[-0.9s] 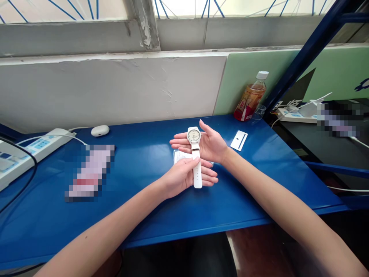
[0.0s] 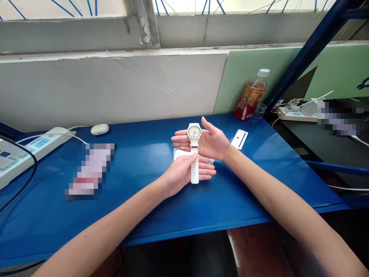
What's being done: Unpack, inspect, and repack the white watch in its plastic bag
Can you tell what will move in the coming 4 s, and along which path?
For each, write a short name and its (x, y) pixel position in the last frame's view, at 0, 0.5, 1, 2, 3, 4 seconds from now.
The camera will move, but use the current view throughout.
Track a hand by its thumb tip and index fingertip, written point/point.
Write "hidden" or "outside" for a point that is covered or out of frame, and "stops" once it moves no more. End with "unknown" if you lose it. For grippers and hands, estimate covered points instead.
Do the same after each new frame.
left hand: (199, 154)/(210, 162) (199, 154)/(212, 160) (200, 155)/(211, 161) (207, 155)/(208, 155) (210, 160)/(220, 164) (209, 161)/(218, 161)
right hand: (200, 120)/(177, 134) (204, 115)/(177, 135) (205, 114)/(177, 135) (197, 116)/(192, 126) (193, 131)/(179, 130) (201, 117)/(178, 133)

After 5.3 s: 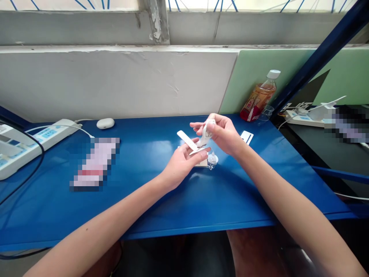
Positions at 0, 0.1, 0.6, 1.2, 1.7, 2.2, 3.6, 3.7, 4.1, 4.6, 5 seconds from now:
white wristwatch: (204, 137) (200, 141) (203, 145) (207, 147) (206, 147) (206, 147) (217, 144) (217, 145) (217, 146) (212, 148) (209, 150)
clear plastic bag with white label: (202, 162) (202, 162) (202, 162) (202, 162) (202, 162) (202, 162) (198, 157) (198, 158) (196, 154) stops
left hand: (210, 151)/(208, 140) (215, 156)/(212, 147) (219, 158)/(222, 164) (217, 157)/(224, 163) (213, 153)/(220, 163) (212, 153)/(220, 162) (204, 168)/(201, 143) (201, 169)/(200, 148) (195, 162)/(196, 145) stops
right hand: (206, 123)/(208, 129) (198, 135)/(204, 137) (202, 121)/(184, 125) (210, 112)/(186, 121) (221, 104)/(184, 116) (220, 106)/(183, 118) (224, 137)/(218, 138) (225, 137)/(219, 139) (225, 141)/(219, 141) (218, 143)/(215, 144) (213, 148)/(211, 146)

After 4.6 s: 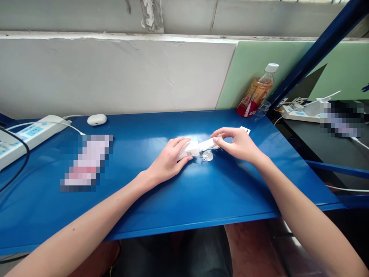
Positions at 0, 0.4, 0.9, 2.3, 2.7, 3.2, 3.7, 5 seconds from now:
white wristwatch: (209, 144) (206, 147) (205, 148) (202, 151) hidden hidden hidden (203, 147)
clear plastic bag with white label: (192, 150) (192, 150) (192, 151) (193, 150) (196, 151) (195, 152) (194, 152) (201, 149)
right hand: (215, 139)/(212, 140) (210, 144)/(208, 143) (212, 152)/(206, 147) (210, 160)/(199, 136) (220, 143)/(210, 135) (206, 157)/(194, 149) (200, 179)/(195, 149) (215, 142)/(214, 139)

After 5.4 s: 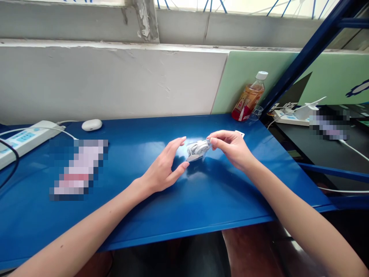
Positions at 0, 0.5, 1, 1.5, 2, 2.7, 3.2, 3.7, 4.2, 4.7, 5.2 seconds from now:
white wristwatch: (198, 148) (197, 155) (194, 158) (196, 156) (195, 156) (193, 157) (193, 157) (191, 156) (191, 156) (182, 151) (183, 152)
clear plastic bag with white label: (197, 150) (196, 158) (194, 163) (195, 159) (195, 159) (193, 160) (193, 160) (191, 159) (191, 159) (185, 151) (182, 153)
left hand: (186, 163)/(188, 139) (194, 175)/(190, 138) (194, 177)/(188, 147) (190, 170)/(190, 148) (184, 159)/(181, 155) (193, 180)/(189, 146) (189, 179)/(186, 145) (187, 177)/(184, 144) (187, 177)/(184, 144) (172, 155)/(177, 144) (178, 164)/(179, 141)
right hand: (209, 141)/(208, 140) (203, 142)/(200, 140) (200, 166)/(193, 145) (204, 177)/(196, 144) (204, 176)/(196, 144) (202, 178)/(198, 141) (202, 179)/(197, 143) (200, 177)/(196, 142) (201, 177)/(195, 142) (200, 157)/(199, 153) (192, 165)/(188, 142)

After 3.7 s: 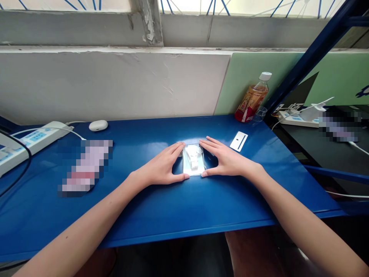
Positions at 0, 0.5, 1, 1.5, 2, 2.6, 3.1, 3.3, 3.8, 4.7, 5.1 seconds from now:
white wristwatch: (193, 156) (193, 156) (185, 151) (186, 152) (185, 151) (188, 152) (189, 152) (188, 152) (187, 151) hidden hidden
clear plastic bag with white label: (193, 159) (193, 159) (187, 151) (184, 154) (186, 152) (188, 153) (189, 153) (188, 153) (187, 150) (189, 155) (189, 153)
left hand: (189, 177)/(186, 145) (189, 178)/(186, 144) (175, 156)/(179, 144) (180, 164)/(181, 141) (181, 164)/(179, 144) (182, 166)/(180, 147) (183, 167)/(178, 145) (183, 168)/(179, 145) (175, 154)/(180, 149) (182, 167)/(179, 145) (183, 165)/(177, 142)
right hand: (203, 178)/(198, 143) (203, 178)/(198, 143) (203, 157)/(201, 153) (195, 165)/(190, 143) (198, 166)/(193, 141) (199, 167)/(195, 143) (201, 166)/(198, 143) (200, 166)/(198, 145) (200, 153)/(196, 150) (200, 168)/(194, 143) (199, 163)/(194, 143)

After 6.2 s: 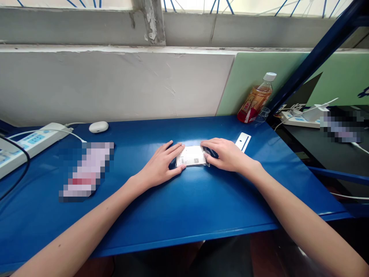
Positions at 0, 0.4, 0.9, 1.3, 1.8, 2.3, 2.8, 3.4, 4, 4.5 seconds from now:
white wristwatch: hidden hidden hidden hidden (207, 153) (207, 154) (209, 153) (210, 152) (212, 151) (213, 140)
right hand: (205, 154)/(199, 148) (204, 155)/(198, 150) (212, 150)/(202, 146) (210, 153)/(202, 151) (206, 158)/(203, 153) (210, 158)/(204, 154) (216, 156)/(211, 152) (209, 161)/(206, 152) (210, 159)/(207, 151) (217, 143)/(213, 139)

